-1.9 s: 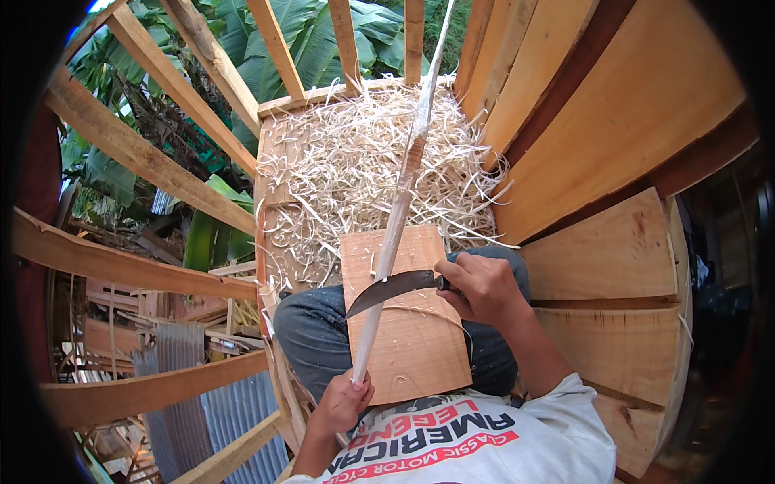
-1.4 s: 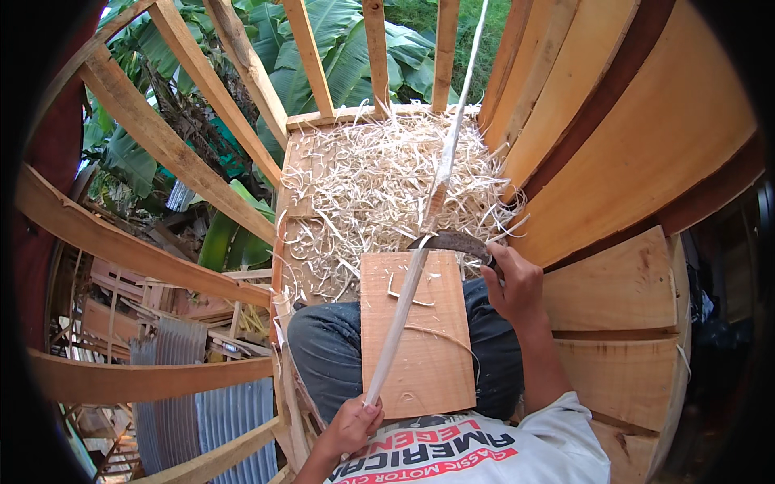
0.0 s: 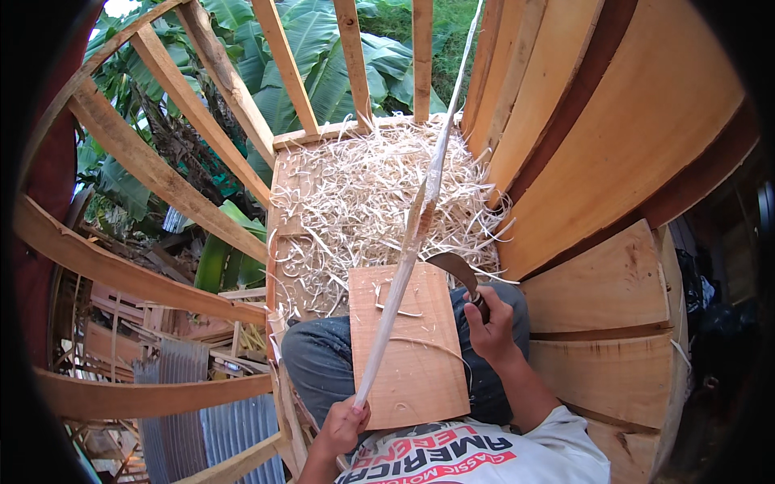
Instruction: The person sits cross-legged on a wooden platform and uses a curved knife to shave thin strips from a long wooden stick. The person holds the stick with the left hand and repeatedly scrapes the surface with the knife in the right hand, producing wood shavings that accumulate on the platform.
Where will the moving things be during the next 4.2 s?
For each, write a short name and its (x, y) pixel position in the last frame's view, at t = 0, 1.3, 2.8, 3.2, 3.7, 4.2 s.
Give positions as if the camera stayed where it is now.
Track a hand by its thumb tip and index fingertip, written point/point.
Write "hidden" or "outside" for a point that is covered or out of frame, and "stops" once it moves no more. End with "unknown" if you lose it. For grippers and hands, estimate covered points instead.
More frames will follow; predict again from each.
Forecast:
long wooden stick: (414, 236) (421, 246) (416, 252) (417, 250) (402, 254) (387, 250)
curved knife: (461, 271) (502, 252) (399, 325) (398, 330) (390, 345) (442, 252)
left hand: (358, 404)/(362, 420) (370, 412)/(369, 427) (367, 414)/(362, 427) (363, 412)/(364, 428) (354, 413)/(359, 426) (342, 409)/(351, 429)
right hand: (466, 304)/(470, 297) (473, 299)/(486, 291) (427, 327)/(433, 314) (426, 326)/(429, 315) (422, 314)/(425, 306) (435, 266)/(440, 266)

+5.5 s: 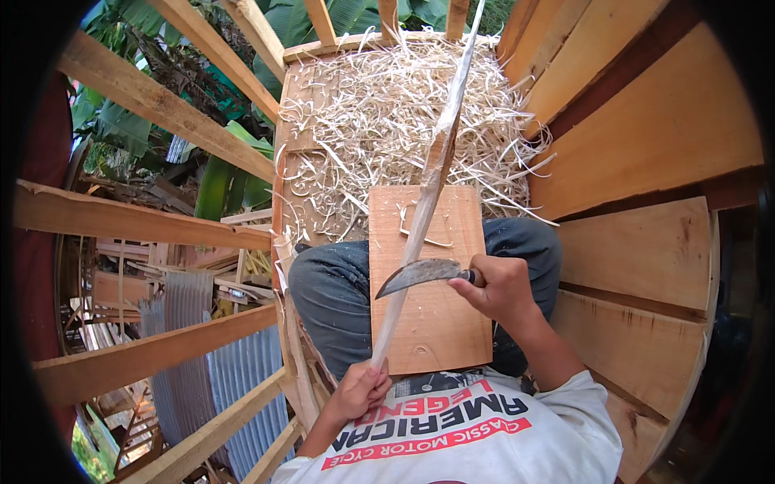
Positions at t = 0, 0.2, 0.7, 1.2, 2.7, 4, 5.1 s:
long wooden stick: (432, 181) (432, 182) (431, 178) (425, 174) (438, 158) (423, 178) (435, 184)
curved knife: (432, 270) (430, 261) (459, 198) (433, 263) (436, 289) (419, 311) (428, 276)
left hand: (373, 366)/(377, 387) (381, 370)/(384, 390) (381, 372)/(385, 394) (383, 370)/(385, 389) (397, 365)/(401, 370) (404, 363)/(398, 369) (405, 364)/(400, 369)
right hand: (450, 279)/(489, 281) (446, 269)/(490, 269) (468, 213)/(504, 227) (447, 270)/(482, 259) (447, 304)/(478, 294) (427, 323)/(471, 309) (449, 270)/(481, 266)

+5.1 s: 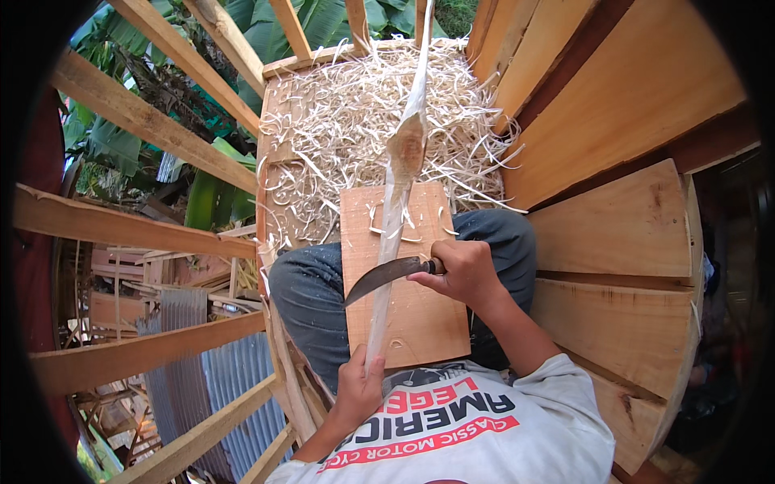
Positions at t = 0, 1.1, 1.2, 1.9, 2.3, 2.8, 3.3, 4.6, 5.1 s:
long wooden stick: (400, 181) (394, 176) (396, 176) (404, 172) (400, 168) (394, 161) (399, 165) (414, 171) (402, 168)
curved knife: (397, 269) (406, 237) (419, 215) (427, 225) (417, 230) (407, 235) (400, 262) (454, 198) (428, 229)
left hand: (381, 357)/(378, 363) (367, 348)/(365, 358) (367, 347)/(365, 357) (367, 346)/(365, 355) (364, 343)/(359, 354) (356, 338)/(350, 351) (356, 337)/(350, 350) (371, 357)/(367, 367) (378, 358)/(374, 364)
right hand: (416, 261)/(450, 257) (426, 248)/(451, 248) (429, 244)/(450, 243) (436, 255)/(451, 250) (434, 249)/(450, 250) (426, 251)/(443, 250) (424, 259)/(436, 252) (459, 222)/(486, 231) (440, 245)/(477, 250)

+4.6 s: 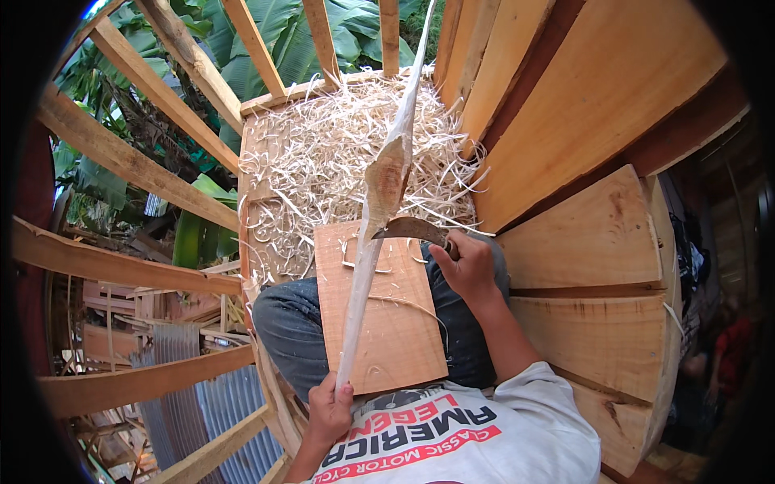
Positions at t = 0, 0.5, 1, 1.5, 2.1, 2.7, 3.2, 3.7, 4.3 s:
long wooden stick: (379, 206) (367, 204) (378, 207) (373, 201) (377, 207) (371, 207) (359, 193) (363, 195) (365, 200)
curved knife: (418, 229) (394, 261) (407, 255) (387, 296) (401, 265) (404, 232) (392, 235) (387, 250) (375, 284)
left hand: (349, 383)/(347, 392) (356, 384)/(353, 390) (360, 387)/(356, 397) (359, 382)/(354, 392) (366, 387)/(358, 392) (362, 387)/(355, 394) (333, 376)/(330, 386) stops
right hand: (424, 252)/(452, 258) (405, 275)/(443, 277) (417, 271)/(450, 276) (399, 307)/(436, 301) (413, 274)/(456, 268) (417, 250)/(452, 258) (425, 281)/(424, 283) (414, 298)/(419, 302) (417, 301)/(427, 313)

